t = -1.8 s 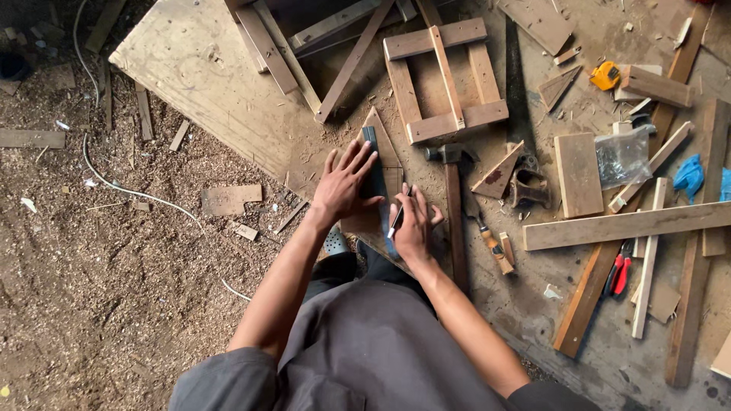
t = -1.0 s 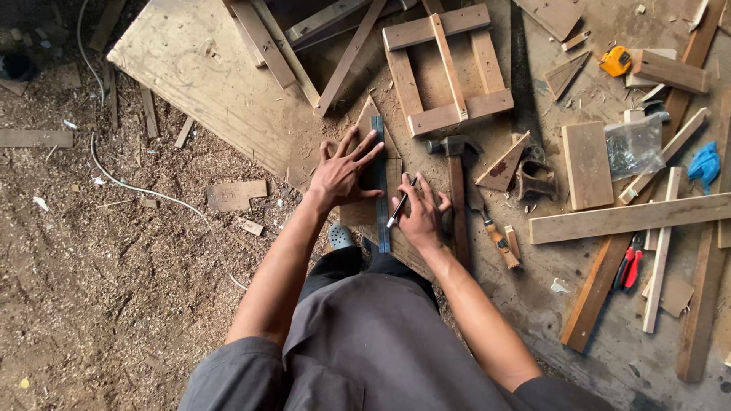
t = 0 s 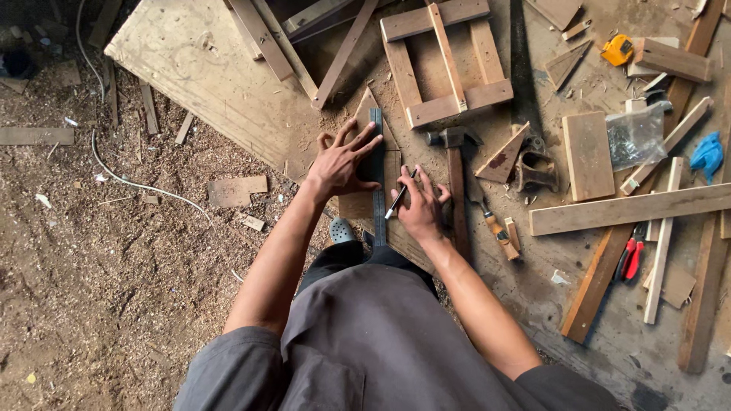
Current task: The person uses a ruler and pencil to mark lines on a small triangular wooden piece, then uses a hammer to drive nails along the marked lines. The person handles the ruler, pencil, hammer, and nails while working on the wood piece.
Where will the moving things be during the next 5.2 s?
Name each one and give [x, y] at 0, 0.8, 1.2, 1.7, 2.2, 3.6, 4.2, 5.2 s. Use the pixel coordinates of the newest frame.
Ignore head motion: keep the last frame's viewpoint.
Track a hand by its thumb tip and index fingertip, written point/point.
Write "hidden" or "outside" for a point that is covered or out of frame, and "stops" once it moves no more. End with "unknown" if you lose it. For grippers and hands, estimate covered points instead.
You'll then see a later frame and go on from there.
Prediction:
black pencil with white end: [400, 195] [402, 194] [402, 193] [402, 193] [424, 188] [408, 156] stops
right hand: [394, 191]/[398, 181] [396, 191]/[400, 182] [397, 189]/[402, 180] [397, 189]/[401, 179] [411, 176]/[415, 158] [396, 152]/[395, 151] stops

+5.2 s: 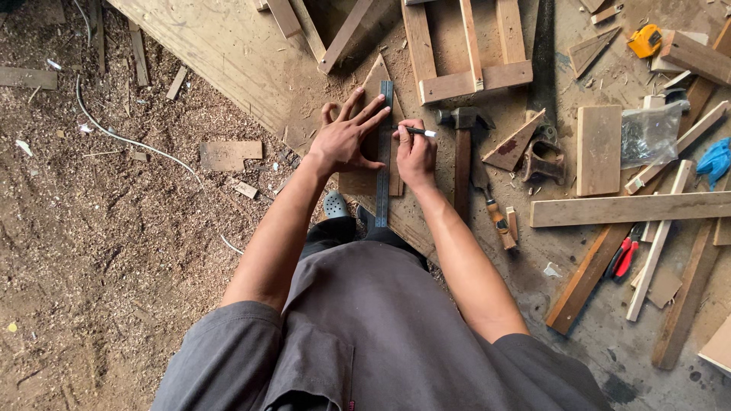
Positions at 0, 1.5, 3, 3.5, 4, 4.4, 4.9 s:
black pencil with white end: [416, 131] [414, 141] [413, 160] [411, 165] [412, 171] [410, 166] [411, 133]
right hand: [402, 125]/[401, 125] [401, 134]/[399, 135] [400, 155]/[400, 154] [398, 160]/[397, 160] [397, 165]/[398, 165] [396, 161]/[395, 164] [399, 129]/[398, 133]

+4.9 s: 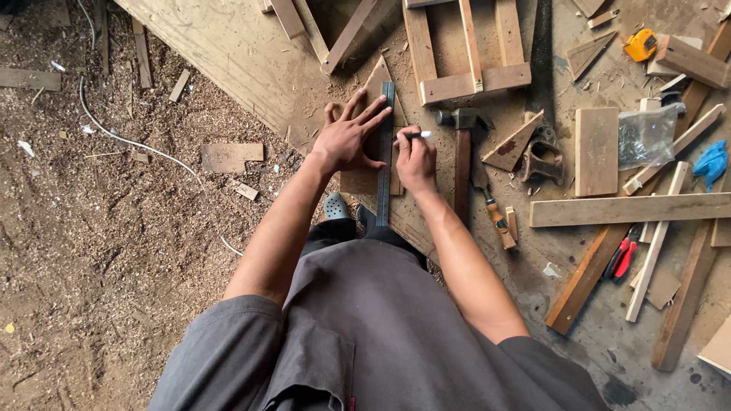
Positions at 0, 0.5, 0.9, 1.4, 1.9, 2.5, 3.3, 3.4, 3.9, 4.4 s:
black pencil with white end: [413, 135] [414, 153] [416, 167] [416, 168] [415, 138] [415, 127] [418, 134] stops
right hand: [401, 131]/[400, 135] [401, 148]/[398, 152] [401, 163]/[400, 167] [400, 166]/[400, 169] [402, 136]/[401, 139] [403, 124]/[400, 124] [405, 131]/[402, 133] [409, 129]/[404, 131] [405, 132]/[401, 137] [404, 136]/[399, 141]

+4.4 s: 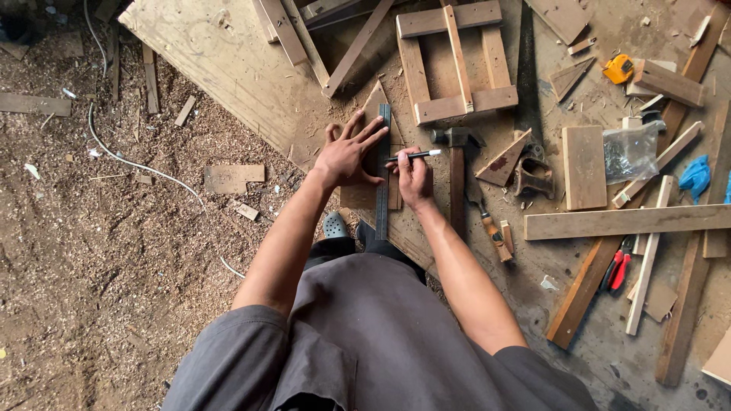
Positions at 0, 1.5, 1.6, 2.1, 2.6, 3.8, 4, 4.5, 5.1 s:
steel ruler: [384, 171] [383, 171] [383, 171] [383, 171] [378, 172] [352, 172] stops
black pencil with white end: [415, 155] [411, 161] [413, 160] [411, 160] [408, 183] [412, 183] [411, 183] [412, 182] [391, 144]
left hand: [380, 189]/[386, 128] [371, 199]/[386, 128] [372, 199]/[386, 128] [373, 199]/[386, 128] [368, 196]/[374, 130] [351, 187]/[350, 125] [351, 189]/[353, 125] stops
right hand: [401, 153]/[396, 157] [400, 159]/[395, 166] [400, 158]/[396, 165] [400, 160]/[396, 167] [399, 171]/[403, 163] [401, 169]/[408, 164] [401, 169]/[408, 164] [401, 166]/[408, 160] [372, 140]/[372, 135]

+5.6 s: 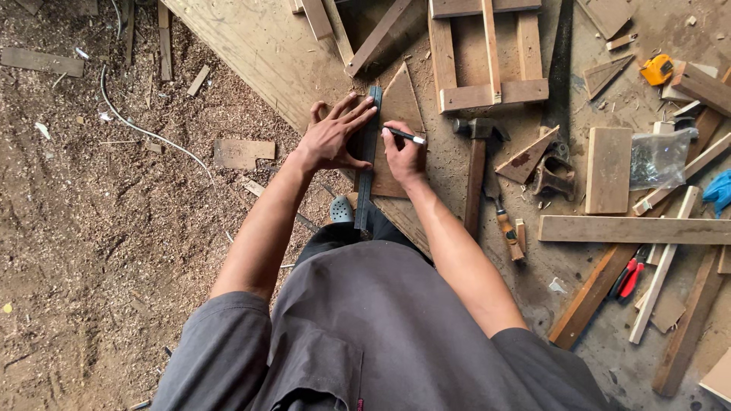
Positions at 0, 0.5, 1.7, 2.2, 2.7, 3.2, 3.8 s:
black pencil with white end: [404, 135] [401, 136] [402, 135] [401, 136] [400, 136] [399, 137] [398, 150]
right hand: [385, 130]/[386, 124] [382, 131]/[384, 125] [382, 135]/[381, 132] [382, 137]/[381, 134] [381, 139]/[380, 137] [381, 141]/[380, 138] [381, 155]/[380, 151]

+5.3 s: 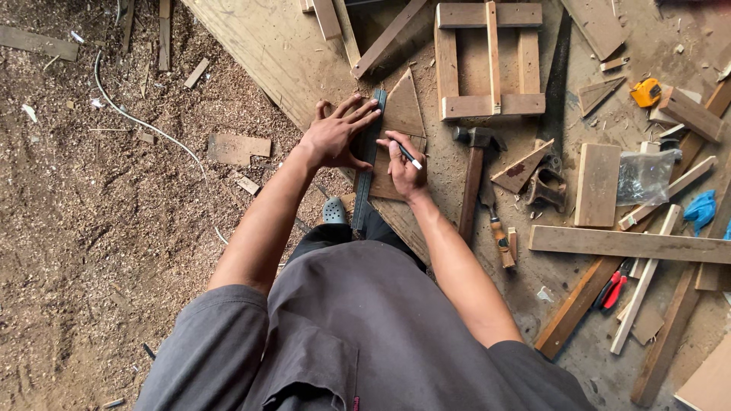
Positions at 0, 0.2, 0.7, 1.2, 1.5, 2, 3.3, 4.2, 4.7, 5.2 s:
black pencil with white end: [404, 153] [406, 152] [407, 155] [399, 157] [400, 159] [402, 161] [401, 158] [400, 157] [405, 132] [396, 143]
right hand: [392, 142]/[387, 132] [392, 142]/[387, 132] [390, 146]/[384, 138] [386, 147]/[382, 140] [387, 148]/[383, 143] [387, 150]/[382, 144] [382, 157]/[386, 164] [383, 154]/[385, 159] [389, 126]/[391, 130] [381, 140]/[385, 143]

